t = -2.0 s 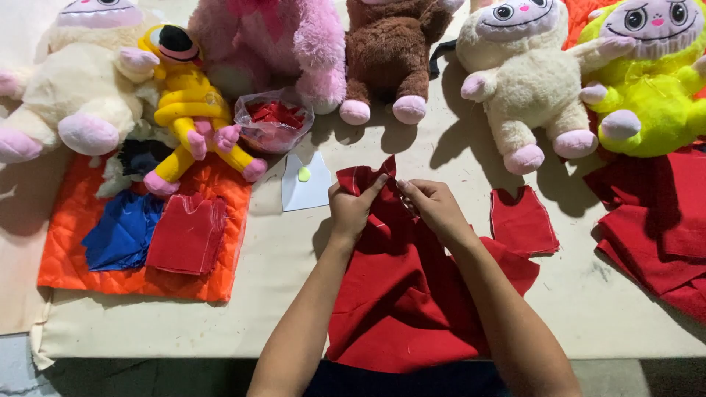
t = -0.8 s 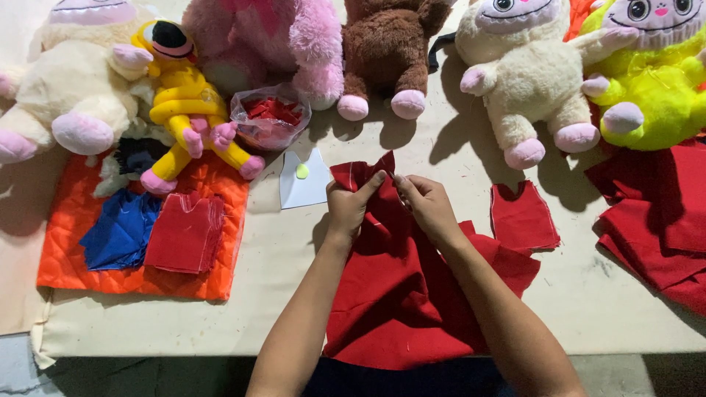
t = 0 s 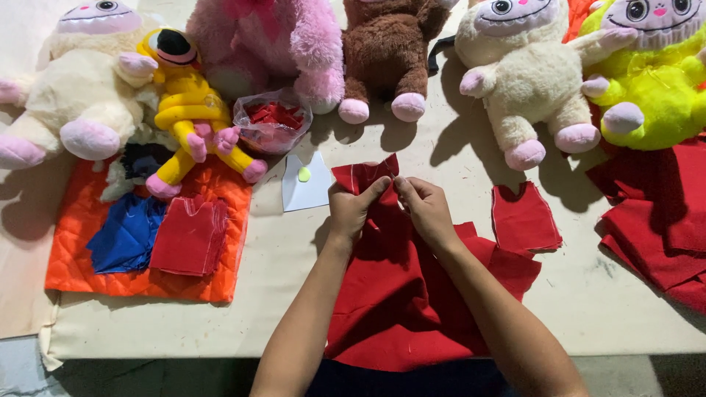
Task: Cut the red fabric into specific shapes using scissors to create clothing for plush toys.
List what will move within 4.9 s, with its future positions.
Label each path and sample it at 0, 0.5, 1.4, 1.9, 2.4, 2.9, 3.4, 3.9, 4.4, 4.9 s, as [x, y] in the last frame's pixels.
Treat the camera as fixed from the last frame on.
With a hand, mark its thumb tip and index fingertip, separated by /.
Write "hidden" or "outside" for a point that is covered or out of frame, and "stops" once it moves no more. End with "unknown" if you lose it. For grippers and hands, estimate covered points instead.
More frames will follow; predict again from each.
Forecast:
small black thread snips: [398, 190] [398, 186] [399, 179] [411, 170] [431, 171] [401, 172] [415, 170] [413, 170] [431, 156] [431, 158]
left hand: [391, 181]/[371, 163] [396, 184]/[373, 158] [398, 187]/[376, 159] [395, 184]/[373, 158] [361, 167]/[356, 154] [375, 175]/[377, 164] [396, 176]/[394, 172] [295, 108]/[293, 102] [373, 187]/[365, 184] [383, 177]/[373, 145]
right hand: [398, 179]/[393, 197] [400, 176]/[396, 197] [402, 173]/[401, 198] [415, 166]/[406, 184] [414, 171]/[422, 158] [401, 180]/[397, 168] [397, 176]/[396, 173] [397, 178]/[395, 177] [411, 162]/[410, 158] [410, 169]/[412, 165]

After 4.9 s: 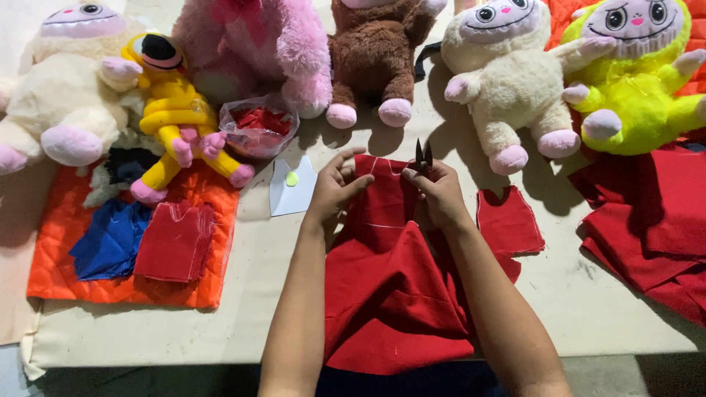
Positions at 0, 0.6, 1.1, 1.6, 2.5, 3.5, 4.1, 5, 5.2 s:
small black thread snips: [424, 160] [416, 168] [413, 172] [414, 178] [410, 182] [409, 173] [408, 172] [401, 174] [409, 169]
left hand: [376, 179]/[366, 147] [383, 172]/[381, 172] [386, 177]/[374, 175] [390, 180]/[372, 167] [393, 180]/[374, 163] [391, 180]/[372, 161] [394, 183]/[376, 160] [396, 186]/[380, 161] [391, 177]/[382, 159]
right hand: [402, 171]/[405, 167] [400, 182]/[402, 177] [423, 159]/[403, 177] [416, 167]/[417, 196] [405, 171]/[409, 198] [411, 164]/[406, 187] [412, 165]/[404, 186] [406, 168]/[401, 188] [416, 161]/[405, 183]

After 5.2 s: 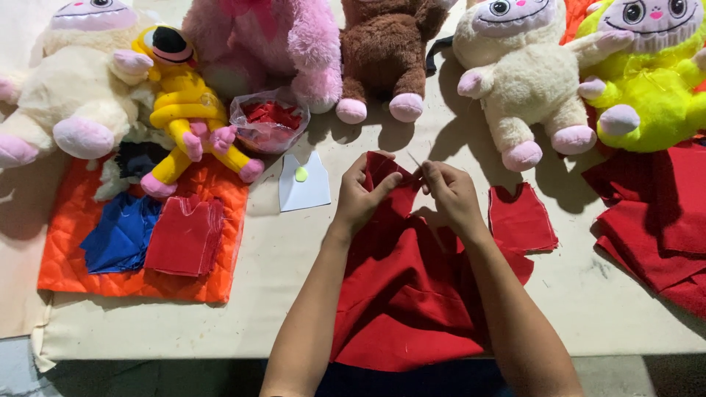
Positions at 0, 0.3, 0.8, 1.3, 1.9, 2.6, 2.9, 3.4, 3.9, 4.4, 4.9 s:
small black thread snips: [420, 168] [415, 172] [416, 171] [413, 173] [413, 172] [418, 169] [416, 176] [416, 176] [423, 168] [425, 169] [436, 155]
left hand: [402, 176]/[393, 158] [403, 175]/[401, 175] [404, 172]/[403, 183] [407, 174]/[403, 186] [405, 173]/[401, 183] [404, 170]/[396, 186] [404, 169]/[396, 184] [401, 167]/[396, 182] [404, 173]/[396, 189] [418, 215]/[413, 213] [387, 183]/[393, 191]
right hand: [428, 160]/[415, 182] [423, 166]/[417, 188] [419, 164]/[410, 185] [419, 168]/[411, 187] [423, 168]/[413, 185] [424, 160]/[419, 188] [415, 167]/[414, 194] [417, 168]/[416, 194] [431, 158]/[427, 186] [410, 179]/[414, 181] [430, 156]/[425, 168]

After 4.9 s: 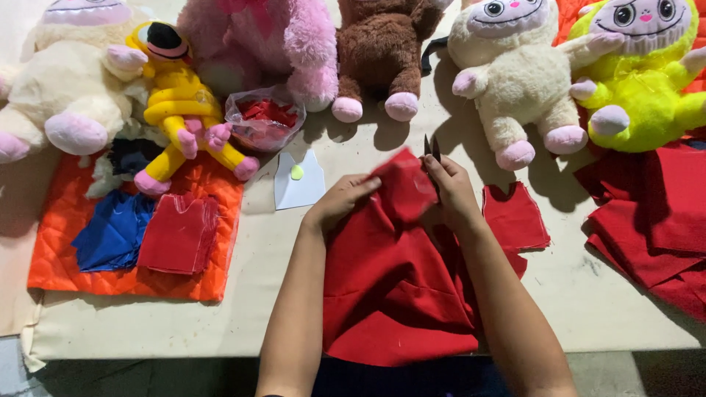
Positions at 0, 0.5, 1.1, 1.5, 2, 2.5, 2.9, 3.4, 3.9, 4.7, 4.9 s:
large red fabric with chalk outline: [397, 273] [397, 261] [399, 260] [400, 260] [399, 262] [399, 263] [397, 263] [397, 262] [397, 263] [402, 252] [414, 253]
small black thread snips: [432, 154] [426, 165] [445, 156] [439, 155] [427, 194] [425, 193] [424, 191] [418, 188] [417, 190] [475, 145] [494, 142]
left hand: [384, 181]/[390, 190] [367, 156]/[380, 154] [373, 180]/[367, 137] [380, 184]/[383, 160] [377, 194]/[377, 155] [373, 194]/[374, 155] [373, 194]/[373, 153] [373, 195]/[373, 153] [376, 196]/[376, 153] [383, 206]/[372, 144] [406, 249]/[413, 187]
right hand: [427, 156]/[422, 167] [407, 179]/[420, 185] [422, 164]/[430, 168] [422, 162]/[426, 172] [432, 191]/[435, 214] [423, 185]/[431, 208] [427, 188]/[432, 208] [422, 188]/[425, 207] [421, 184]/[423, 202] [446, 155]/[450, 148] [460, 154]/[464, 139]

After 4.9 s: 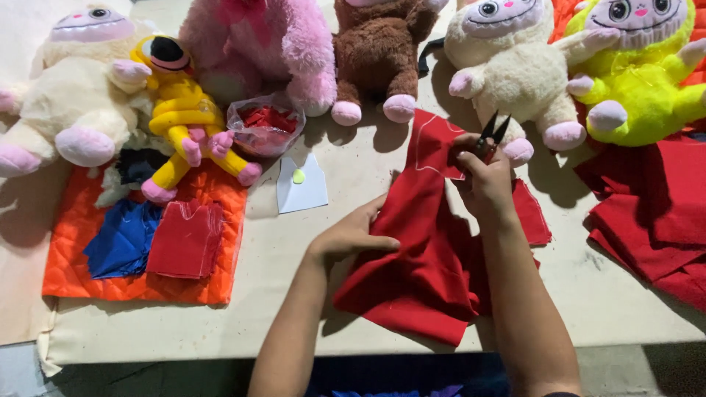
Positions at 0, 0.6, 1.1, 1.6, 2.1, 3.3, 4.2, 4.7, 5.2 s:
large red fabric with chalk outline: [414, 251] [365, 246] [374, 250] [371, 252] [364, 253] stops
small black thread snips: [490, 138] [450, 154] [442, 148] [443, 153] [412, 177] [404, 186] [401, 185] stops
left hand: [404, 248]/[410, 186] [390, 150]/[375, 124] [393, 170]/[385, 135] [391, 186]/[398, 167] [379, 173]/[381, 145] [368, 174]/[378, 139] [369, 176]/[386, 142] stops
right hand: [456, 151]/[460, 137] [419, 172]/[434, 118] [422, 167]/[422, 132] [421, 167]/[424, 139] [420, 166]/[411, 192] [408, 176]/[407, 206] [410, 183]/[407, 201] [405, 180]/[403, 207] [405, 182]/[403, 206]

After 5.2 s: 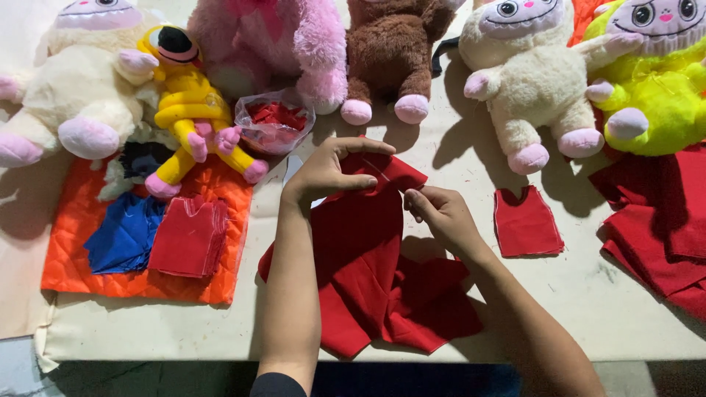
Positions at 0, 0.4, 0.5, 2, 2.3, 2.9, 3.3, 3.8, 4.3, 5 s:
small black thread snips: [404, 194] [402, 191] [403, 190] [403, 188] [405, 189] [404, 188] [407, 186] [408, 188] [409, 187] [405, 176]
left hand: [379, 184]/[392, 148] [384, 187]/[398, 150] [382, 184]/[394, 146] [391, 189]/[408, 150] [391, 188]/[407, 149] [396, 192]/[413, 152] [400, 194]/[417, 153] [408, 200]/[428, 161] [409, 205]/[435, 165] [402, 181]/[417, 140]

